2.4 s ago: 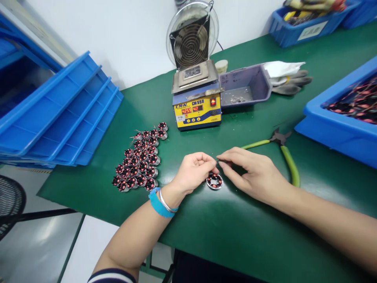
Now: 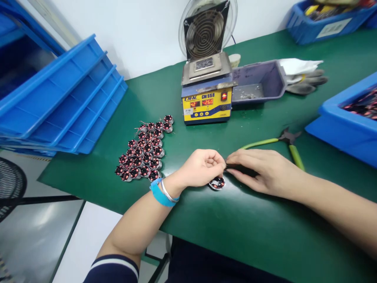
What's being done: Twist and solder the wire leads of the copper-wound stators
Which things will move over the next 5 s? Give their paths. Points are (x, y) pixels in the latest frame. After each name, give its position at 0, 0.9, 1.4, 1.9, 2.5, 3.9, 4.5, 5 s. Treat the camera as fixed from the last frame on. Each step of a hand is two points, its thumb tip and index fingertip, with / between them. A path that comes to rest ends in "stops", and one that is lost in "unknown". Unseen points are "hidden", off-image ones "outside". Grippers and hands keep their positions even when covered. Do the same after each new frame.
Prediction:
copper-wound stator: (217, 182) (217, 183) (223, 172) (221, 180) (226, 184) hidden hidden hidden
left hand: (228, 167)/(223, 168) (224, 169)/(224, 169) (205, 132)/(200, 140) (233, 160)/(220, 165) (218, 141)/(207, 154) (194, 155)/(176, 130) stops
right hand: (230, 168)/(228, 169) (237, 161)/(233, 166) (219, 178)/(220, 172) (220, 187)/(218, 180) (224, 192)/(225, 185) (189, 41)/(202, 36) (189, 32)/(201, 29) (193, 19)/(204, 28)

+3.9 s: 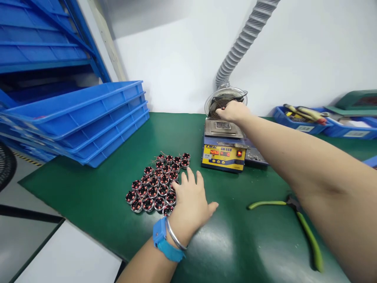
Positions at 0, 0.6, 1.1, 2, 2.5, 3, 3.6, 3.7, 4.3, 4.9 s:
copper-wound stator: hidden hidden hidden hidden (357, 244) (260, 241) (263, 243) (261, 243) (242, 234) (243, 238)
copper-wound stator: hidden hidden hidden (201, 189) (206, 189) (206, 192) (206, 197) stops
green-handled cutting pliers: (293, 205) (293, 205) (293, 205) (293, 205) (293, 205) (293, 205) (293, 205) (279, 204) (262, 206) (277, 223)
left hand: (215, 201)/(198, 171) (214, 200)/(197, 171) (213, 199)/(195, 170) (226, 212)/(222, 183) (229, 211)/(231, 181) (217, 204)/(217, 175) (278, 260)/(252, 231) (267, 261)/(253, 240) (262, 251)/(240, 226) (257, 221)/(251, 218)
right hand: (218, 110)/(226, 109) (220, 106)/(227, 105) (226, 102)/(231, 107) outside (338, 242)/(334, 231) (260, 251)/(259, 236) (305, 227)/(312, 229) (303, 227)/(297, 220) (263, 246)/(265, 203) (297, 237)/(284, 218)

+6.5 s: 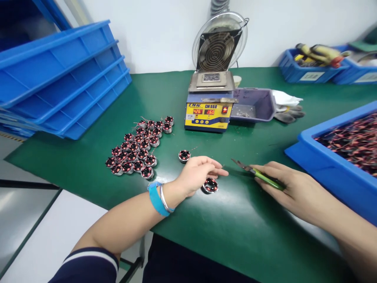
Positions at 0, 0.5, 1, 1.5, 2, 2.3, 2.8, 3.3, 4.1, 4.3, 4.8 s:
copper-wound stator: (210, 186) (212, 191) (212, 192) (211, 193) (211, 192) (211, 192) (253, 191) hidden hidden hidden hidden
copper-wound stator: (184, 156) (184, 156) (184, 156) (184, 156) (184, 156) (186, 158) (190, 160) (200, 165) (213, 184) stops
green-handled cutting pliers: (252, 171) (246, 177) (247, 177) (247, 179) (248, 177) (278, 175) stops
left hand: (215, 166)/(220, 166) (229, 171)/(228, 175) (229, 173)/(229, 179) (230, 175)/(231, 181) (227, 176)/(230, 171) (201, 158)/(211, 138) (195, 161)/(192, 158) (210, 170)/(197, 166) (221, 168)/(213, 169) (223, 170)/(215, 172) (224, 176)/(217, 172)
right hand: (255, 176)/(244, 169) (255, 181)/(241, 172) (262, 183)/(251, 173) (262, 184)/(250, 176) (253, 181)/(254, 172) (245, 191)/(249, 170) (264, 198)/(257, 194) (348, 164)/(342, 165) (216, 174)/(213, 159) (219, 176)/(216, 158) (223, 175)/(220, 158)

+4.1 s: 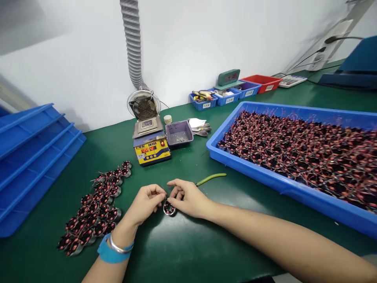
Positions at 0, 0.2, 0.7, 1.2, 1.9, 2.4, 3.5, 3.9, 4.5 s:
left hand: (168, 192)/(165, 195) (170, 193)/(167, 197) (172, 198)/(168, 196) (168, 197)/(167, 196) (169, 201)/(168, 197) (172, 198)/(172, 193) (173, 198)/(169, 201) (175, 195)/(171, 199) (174, 193)/(171, 198)
right hand: (168, 198)/(164, 186) (170, 199)/(165, 184) (170, 197)/(166, 184) (170, 197)/(164, 188) (171, 194)/(172, 197) (174, 193)/(175, 190) (172, 196)/(169, 197) (175, 191)/(176, 195) (175, 195)/(171, 198)

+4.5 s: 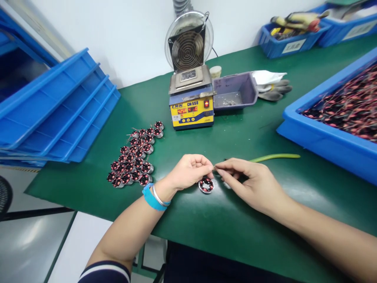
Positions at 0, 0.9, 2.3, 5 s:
copper-wound stator: (206, 185) (211, 193) (211, 195) hidden
left hand: (219, 166)/(213, 171) (228, 177)/(216, 179) (227, 180)/(215, 181) (214, 170)/(209, 157)
right hand: (220, 169)/(213, 170) (220, 175)/(222, 180) (224, 177)/(225, 185) unknown

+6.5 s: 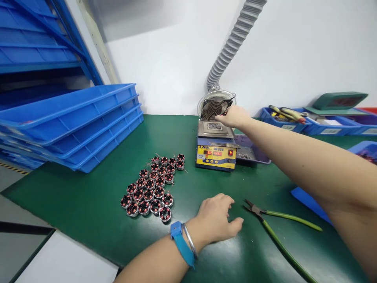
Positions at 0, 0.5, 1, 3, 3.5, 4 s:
copper-wound stator: hidden hidden hidden (225, 214) (231, 224) (245, 221)
left hand: (241, 221)/(234, 207) (239, 218)/(233, 205) (187, 178)/(177, 177) unknown
right hand: (216, 117)/(224, 116) (238, 105)/(243, 112) (350, 196)/(360, 195) (221, 220)/(223, 205) (226, 235)/(226, 216) (241, 231)/(244, 220)

